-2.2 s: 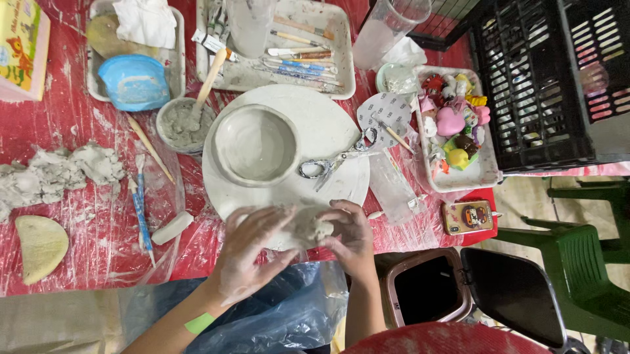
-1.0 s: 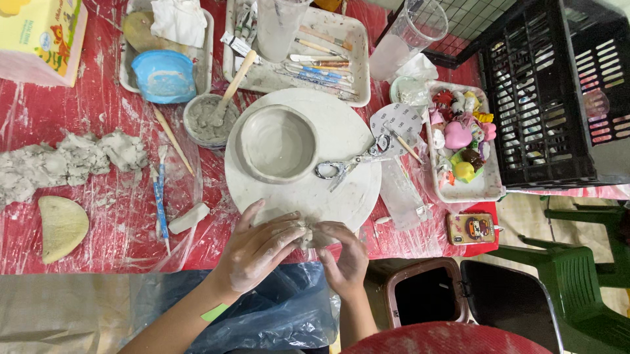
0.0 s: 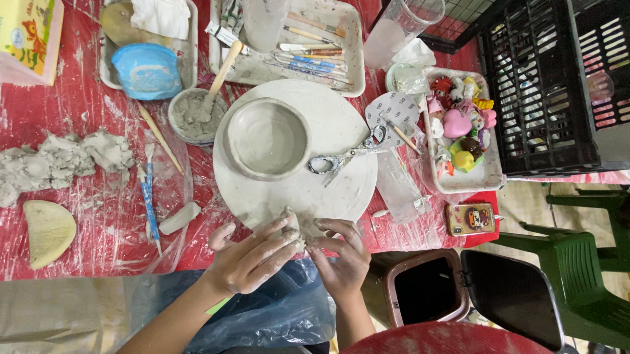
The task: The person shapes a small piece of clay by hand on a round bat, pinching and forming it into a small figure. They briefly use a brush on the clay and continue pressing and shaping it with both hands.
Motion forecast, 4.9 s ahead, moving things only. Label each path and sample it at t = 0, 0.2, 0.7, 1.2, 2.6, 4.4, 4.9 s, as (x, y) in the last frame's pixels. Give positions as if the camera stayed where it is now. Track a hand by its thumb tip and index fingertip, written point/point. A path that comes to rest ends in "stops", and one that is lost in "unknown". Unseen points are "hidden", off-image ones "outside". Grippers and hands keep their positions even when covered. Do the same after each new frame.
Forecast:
small gray clay figure: (298, 229) (297, 230) (305, 232) (309, 235) (275, 215) (233, 251) (273, 238)
left hand: (289, 250)/(297, 245) (291, 250)/(299, 248) (291, 257)/(304, 251) (294, 263)/(306, 257) (258, 238)/(269, 216) outside (264, 261)/(265, 230)
right hand: (307, 245)/(316, 241) (307, 246)/(315, 242) (316, 251)/(321, 243) (314, 254)/(319, 249) (323, 222)/(326, 215) unknown

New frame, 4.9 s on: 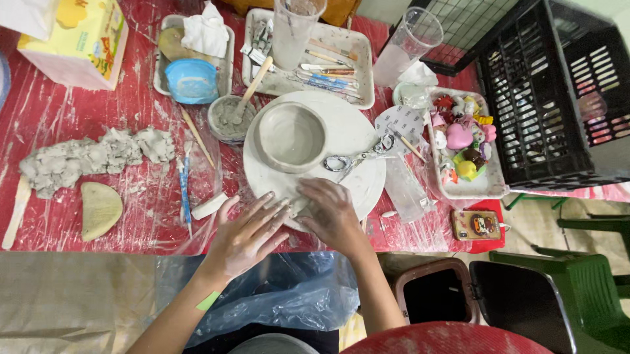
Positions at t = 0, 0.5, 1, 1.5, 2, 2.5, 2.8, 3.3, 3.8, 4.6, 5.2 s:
small gray clay figure: (298, 206) (301, 197) (296, 191) (293, 190) (294, 190) (294, 190) (291, 191) (281, 188) (291, 186) (299, 216) (299, 223)
left hand: (287, 234)/(289, 206) (292, 228)/(295, 203) (291, 209)/(282, 185) (286, 208)/(275, 176) (282, 205)/(286, 184) (285, 209)/(284, 181) (283, 211)/(278, 177) (273, 207)/(270, 175) (282, 213)/(276, 180) (295, 239)/(295, 207) (288, 239)/(294, 211)
right hand: (275, 208)/(274, 163) (285, 192)/(282, 166) (282, 189)/(281, 163) (278, 186)/(276, 160) (279, 185)/(277, 159) (280, 185)/(275, 158) (273, 198)/(276, 159) (265, 186)/(270, 154) (290, 187)/(285, 155) (286, 203)/(296, 190) (290, 218)/(304, 206)

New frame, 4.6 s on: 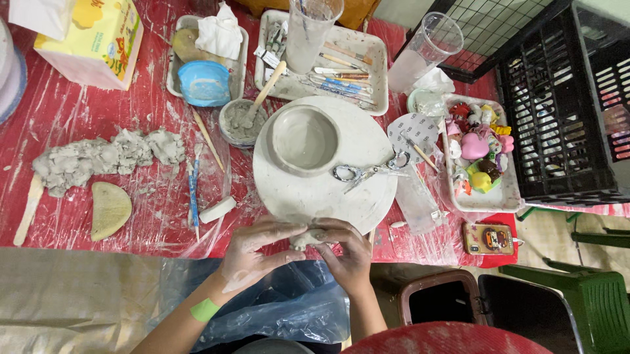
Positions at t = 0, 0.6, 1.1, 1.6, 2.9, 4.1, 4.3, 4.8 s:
small gray clay figure: (306, 239) (306, 245) (304, 244) (292, 237) outside (275, 225) (300, 227) (294, 229)
left hand: (300, 259)/(302, 226) (294, 258)/(300, 229) (295, 257)/(301, 227) (285, 246)/(295, 219) outside (255, 232)/(268, 205) (281, 224)/(298, 208) (290, 232)/(297, 216)
right hand: (294, 227)/(304, 215) (297, 242)/(312, 231) (291, 242)/(311, 219) (300, 239)/(307, 230) outside (288, 235)/(290, 231) (299, 225)/(305, 217) (294, 220)/(298, 209)

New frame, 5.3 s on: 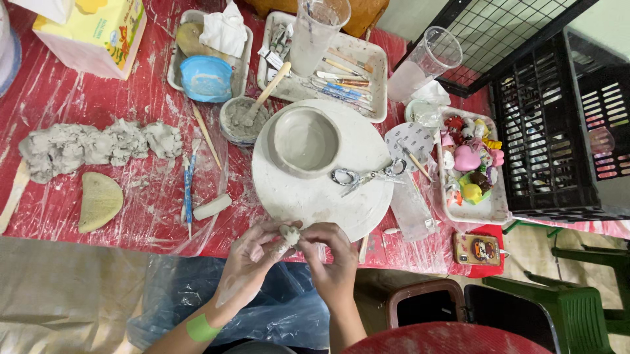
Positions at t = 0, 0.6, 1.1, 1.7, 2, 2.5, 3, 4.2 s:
small gray clay figure: (289, 235) (286, 236) (287, 231) (290, 230) (211, 209) (170, 186) (183, 178) (229, 194)
thin dark blue paintbrush: hidden hidden hidden hidden hidden outside outside (296, 212)
left hand: (284, 241)/(289, 225) (283, 244)/(285, 226) (276, 240)/(278, 221) (281, 245)/(280, 220) (192, 209)/(201, 191) (135, 177)/(168, 163) (153, 180)/(185, 168) (203, 204)/(226, 181)
right hand: (291, 224)/(297, 214) (286, 230)/(292, 215) (289, 227)/(298, 212) (281, 227)/(290, 216) (271, 208)/(275, 196) outside outside (327, 216)/(338, 212)

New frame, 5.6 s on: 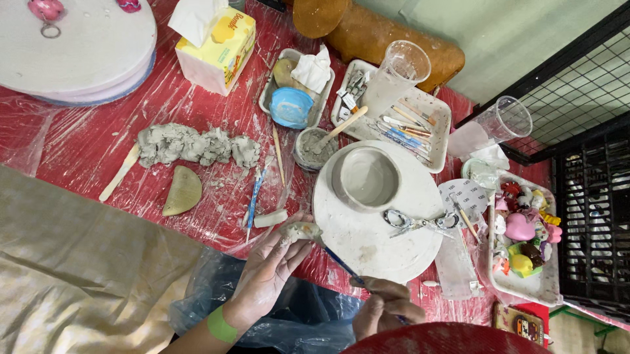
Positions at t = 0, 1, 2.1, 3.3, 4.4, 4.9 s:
small gray clay figure: (300, 231) (302, 235) (303, 242) (301, 238) (251, 193) (284, 229)
thin dark blue paintbrush: (354, 274) (370, 274) (368, 278) (374, 270) hidden (359, 238)
left hand: (284, 238)/(300, 216) (286, 238)/(305, 219) (294, 250)/(303, 231) (293, 245)/(298, 222) (257, 206)/(241, 169) (288, 249)/(279, 208)
right hand: (378, 296)/(391, 300) (399, 281)/(412, 284) (400, 288)/(412, 294) (407, 278)/(416, 282) (496, 93)/(489, 92) (380, 235)/(389, 234)

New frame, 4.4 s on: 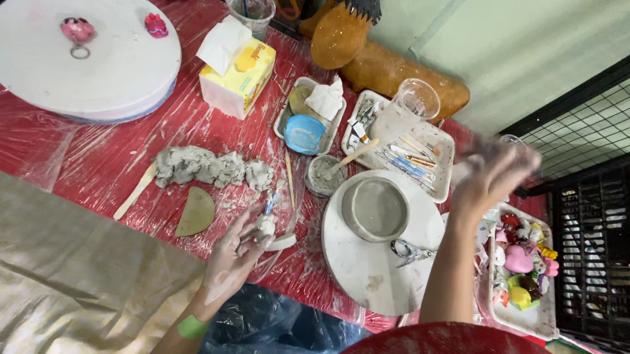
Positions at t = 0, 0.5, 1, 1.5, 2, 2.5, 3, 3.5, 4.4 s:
small gray clay figure: (265, 226) (298, 265) (306, 278) (308, 279) (308, 280) (312, 284) (314, 288) (312, 287) (317, 298)
thin dark blue paintbrush: hidden (370, 278) (379, 279) (388, 279) (378, 277) (377, 286) (381, 281) (392, 282) (396, 287)
left hand: (270, 240)/(257, 201) (301, 286)/(293, 244) (311, 300)/(304, 256) (315, 302)/(305, 258) (318, 303)/(306, 259) (320, 306)/(310, 262) (322, 311)/(314, 266) (317, 299)/(313, 263) (315, 310)/(319, 283)
right hand: (505, 149)/(499, 147) (391, 276)/(399, 275) (402, 276)/(413, 275) (407, 274)/(417, 274) (401, 275)/(407, 274) (406, 279)/(411, 278) (408, 276)/(413, 274) (417, 280)/(423, 279) (426, 279)/(432, 277)

